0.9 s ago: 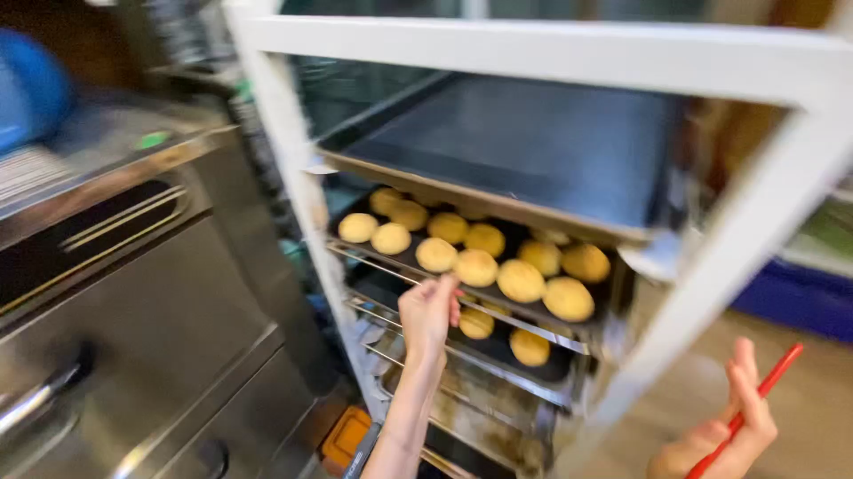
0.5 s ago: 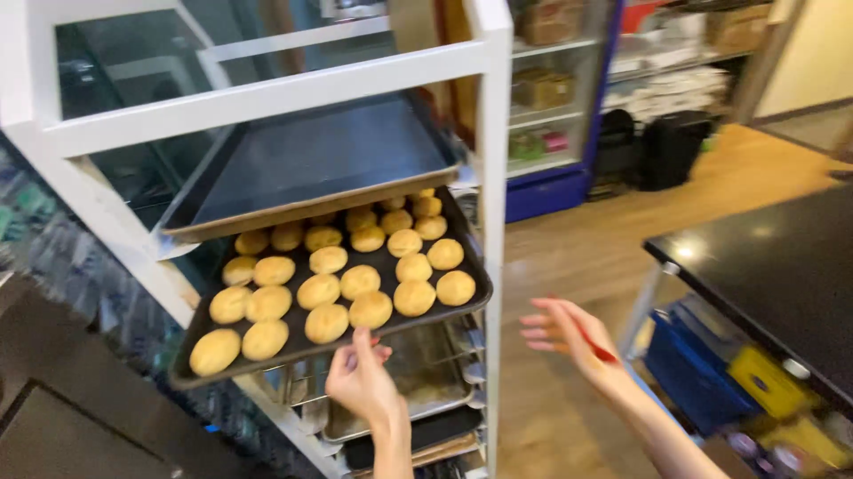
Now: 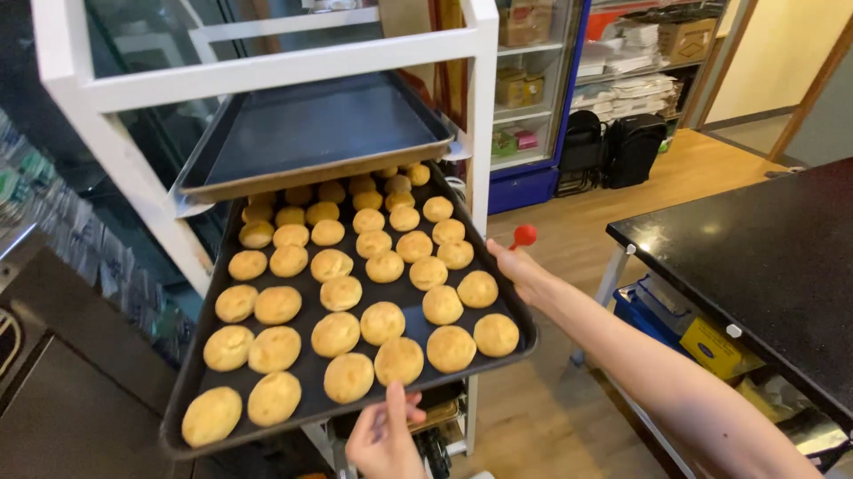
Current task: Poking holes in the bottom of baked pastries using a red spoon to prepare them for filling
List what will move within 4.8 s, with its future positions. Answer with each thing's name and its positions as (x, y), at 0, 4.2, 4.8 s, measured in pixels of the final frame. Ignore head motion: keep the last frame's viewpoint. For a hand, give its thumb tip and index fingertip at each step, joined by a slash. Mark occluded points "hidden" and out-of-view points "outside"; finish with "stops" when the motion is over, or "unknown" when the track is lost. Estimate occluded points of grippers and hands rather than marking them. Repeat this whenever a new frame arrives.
long red spoon: (517, 245) (687, 310) (561, 370)
black baking tray of pastries: (349, 299) (828, 241) (828, 241)
left hand: (394, 383)/(414, 406) (663, 323)/(661, 306) (356, 270)/(364, 272)
right hand: (488, 239)/(486, 259) (724, 317)/(695, 314) (534, 350)/(514, 372)

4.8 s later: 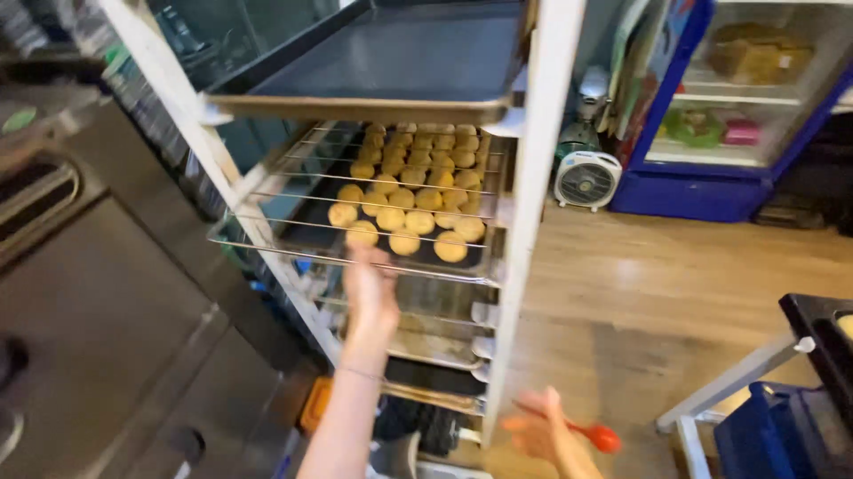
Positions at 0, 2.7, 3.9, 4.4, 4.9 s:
long red spoon: (573, 427) outside hidden outside outside
black baking tray of pastries: (407, 200) (357, 387) outside outside outside
right hand: (547, 393)/(518, 407) outside unknown

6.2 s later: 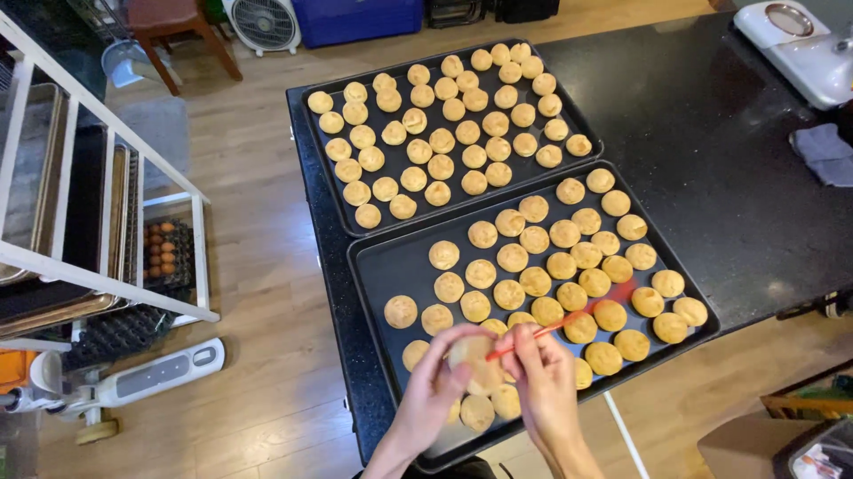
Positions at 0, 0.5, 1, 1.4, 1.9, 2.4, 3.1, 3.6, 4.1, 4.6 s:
long red spoon: (560, 323) (591, 318) (637, 283) (650, 331) (570, 273) (637, 290) (630, 282) (608, 304) (633, 293) (631, 276)
round golden pastry: (475, 362) (389, 253) stops
round golden pastry: (401, 311) (401, 311) (495, 320) (546, 312) (503, 331) (382, 279) stops
round golden pastry: (444, 254) (444, 254) (444, 254) (444, 254) (444, 254) (444, 254) (525, 290) (540, 303) (551, 289) (436, 243)
left hand: (472, 358)/(482, 330) (407, 263)/(387, 251) (478, 299)/(515, 293) (535, 290)/(567, 297) (499, 317)/(504, 299) (410, 275)/(383, 252) (511, 267)/(541, 276) (524, 278)/(548, 288) (564, 295)/(560, 272) (454, 250)/(428, 231)
right hand: (517, 333)/(494, 349) (542, 295)/(525, 295) (592, 286)/(564, 307) (585, 319)/(568, 323) (540, 293)/(517, 319) (599, 274)/(571, 288) (575, 276)/(552, 286) (555, 305)/(540, 303) (575, 287)/(561, 298) (590, 266)/(566, 272)

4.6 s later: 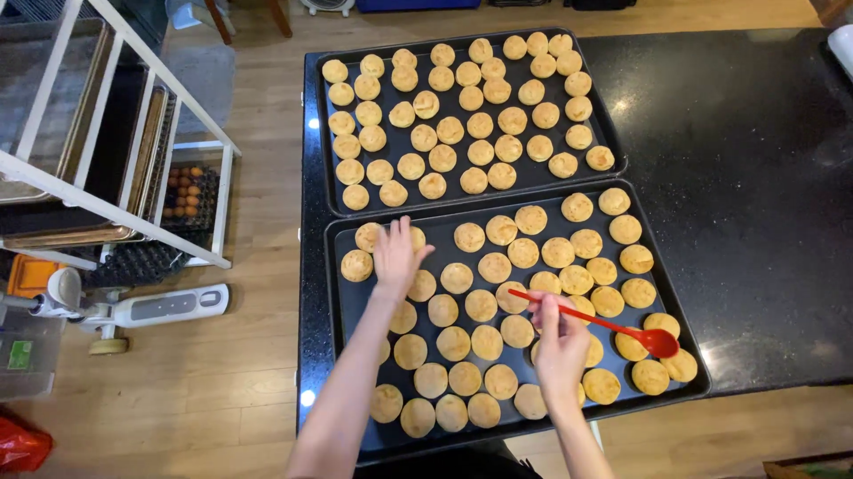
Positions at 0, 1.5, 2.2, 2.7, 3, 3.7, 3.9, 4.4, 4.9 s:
long red spoon: (593, 319) (572, 393) (576, 342) (521, 351) (516, 388) (501, 326) (511, 334) (492, 374) (531, 448)
round golden pastry: (413, 239) (395, 236) stops
round golden pastry: (421, 285) (471, 337) (388, 265) stops
round golden pastry: (403, 317) (403, 317) (403, 317) (426, 346) (438, 361) (409, 335) (363, 296) (352, 301) (352, 301)
round golden pastry: (380, 350) (380, 350) (380, 350) (380, 350) (380, 350) (380, 350) (380, 350) (369, 345) (480, 355)
left hand: (432, 250)/(409, 225) (480, 352)/(468, 314) (406, 277)/(387, 265) (407, 324)/(441, 335) (418, 341)/(453, 348) (417, 330)/(405, 305) (383, 309)/(361, 280) (372, 348)/(384, 336) (458, 337)/(491, 349)
right hand: (550, 299)/(527, 299) (508, 348)/(489, 346) (532, 318)/(511, 320) (469, 347)/(448, 350) (452, 375)/(439, 371) (475, 317)/(456, 323) (476, 320)/(459, 316) (455, 356)/(435, 351) (484, 392)/(475, 380)

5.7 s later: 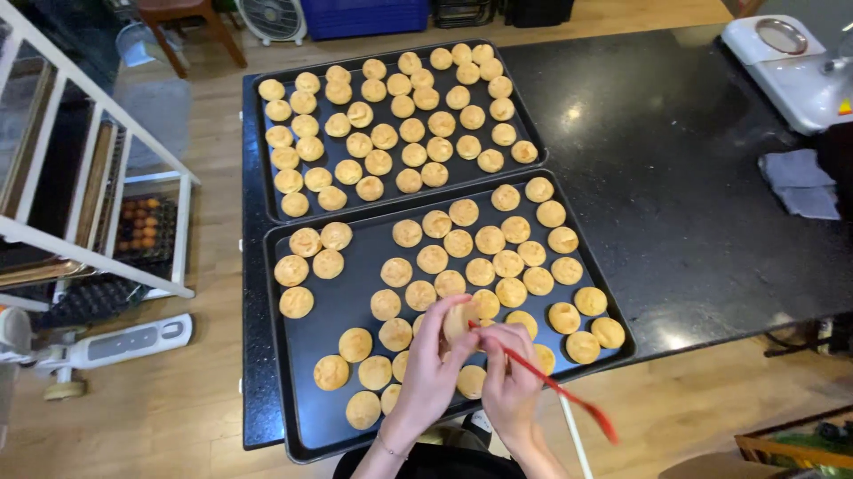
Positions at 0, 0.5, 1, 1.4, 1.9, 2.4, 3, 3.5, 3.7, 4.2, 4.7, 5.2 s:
long red spoon: (546, 381) (544, 310) (527, 322) (485, 351) (503, 355) (453, 292) (595, 342) (574, 325) (558, 345) (535, 328) (484, 295) (497, 326)
round golden pastry: (460, 323) (303, 239) (301, 253) stops
round golden pastry: (331, 373) (331, 373) (328, 364) (389, 351) (404, 340) (352, 311) (358, 219) (353, 226) stops
round golden pastry: (407, 233) (407, 233) (407, 233) (407, 233) (407, 233) (407, 233) (407, 233) (444, 281) (449, 321) (453, 324) (401, 342) (306, 335)
left hand: (473, 330)/(472, 302) (329, 248)/(292, 231) (344, 368)/(332, 343) (366, 324)/(407, 339) (416, 338)/(414, 314) (379, 324)/(364, 295) (388, 235)/(388, 210) (424, 250)/(462, 264) (425, 289)/(466, 308) (443, 293)/(465, 322) (413, 330)/(417, 320) (326, 338)/(311, 317)
right hand: (499, 334)/(479, 332) (512, 301)/(491, 308) (489, 317)/(468, 323) (424, 349)/(408, 352) (443, 338)/(428, 338) (432, 298)/(414, 310) (563, 325)/(541, 325) (530, 306)/(503, 308) (496, 326)/(476, 327) (471, 324)/(454, 326) (444, 317)/(431, 336) (461, 320)/(443, 324)

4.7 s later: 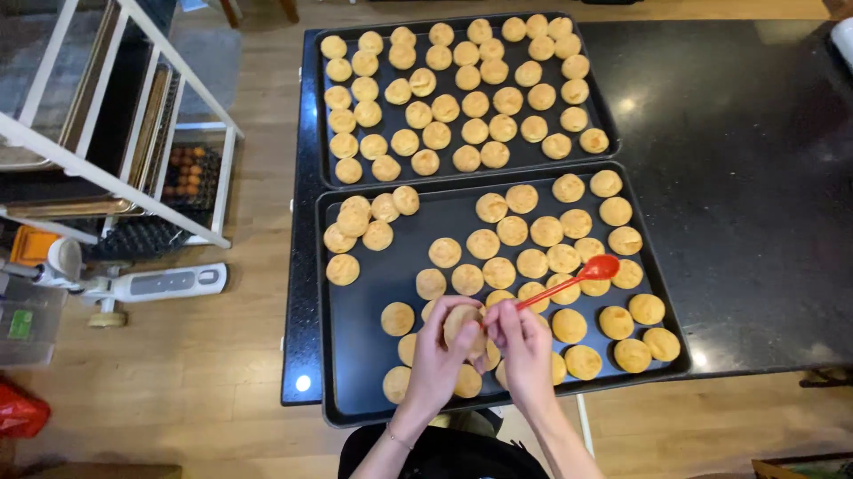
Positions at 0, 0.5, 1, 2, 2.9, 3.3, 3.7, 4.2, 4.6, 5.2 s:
long red spoon: (549, 291) (554, 324) (593, 339) (628, 377) (689, 382) (663, 339) (707, 363) (750, 407) (613, 312) (616, 335)
round golden pastry: (462, 329) (351, 304) (343, 299) stops
round golden pastry: (397, 318) (397, 318) (398, 306) (535, 337) (433, 200) stops
round golden pastry: (445, 253) (445, 253) (445, 253) (445, 253) (445, 253) (454, 240) (606, 297) (690, 304) (493, 287) (371, 266)
left hand: (474, 318)/(477, 308) (368, 309)/(356, 286) (406, 328)/(405, 302) (539, 312)/(558, 319) (448, 214)/(444, 197) (469, 245)/(467, 229) (607, 273)/(633, 298) (710, 312)/(713, 298) (516, 299)/(511, 274) (409, 301)/(436, 273)
right hand: (504, 308)/(487, 325) (517, 313)/(496, 314) (549, 326)/(526, 326) (576, 342)/(549, 333) (653, 346)/(625, 338) (629, 314)/(599, 304) (667, 323)/(638, 317) (715, 342)/(694, 328) (573, 304)/(547, 307) (577, 317)/(554, 317)

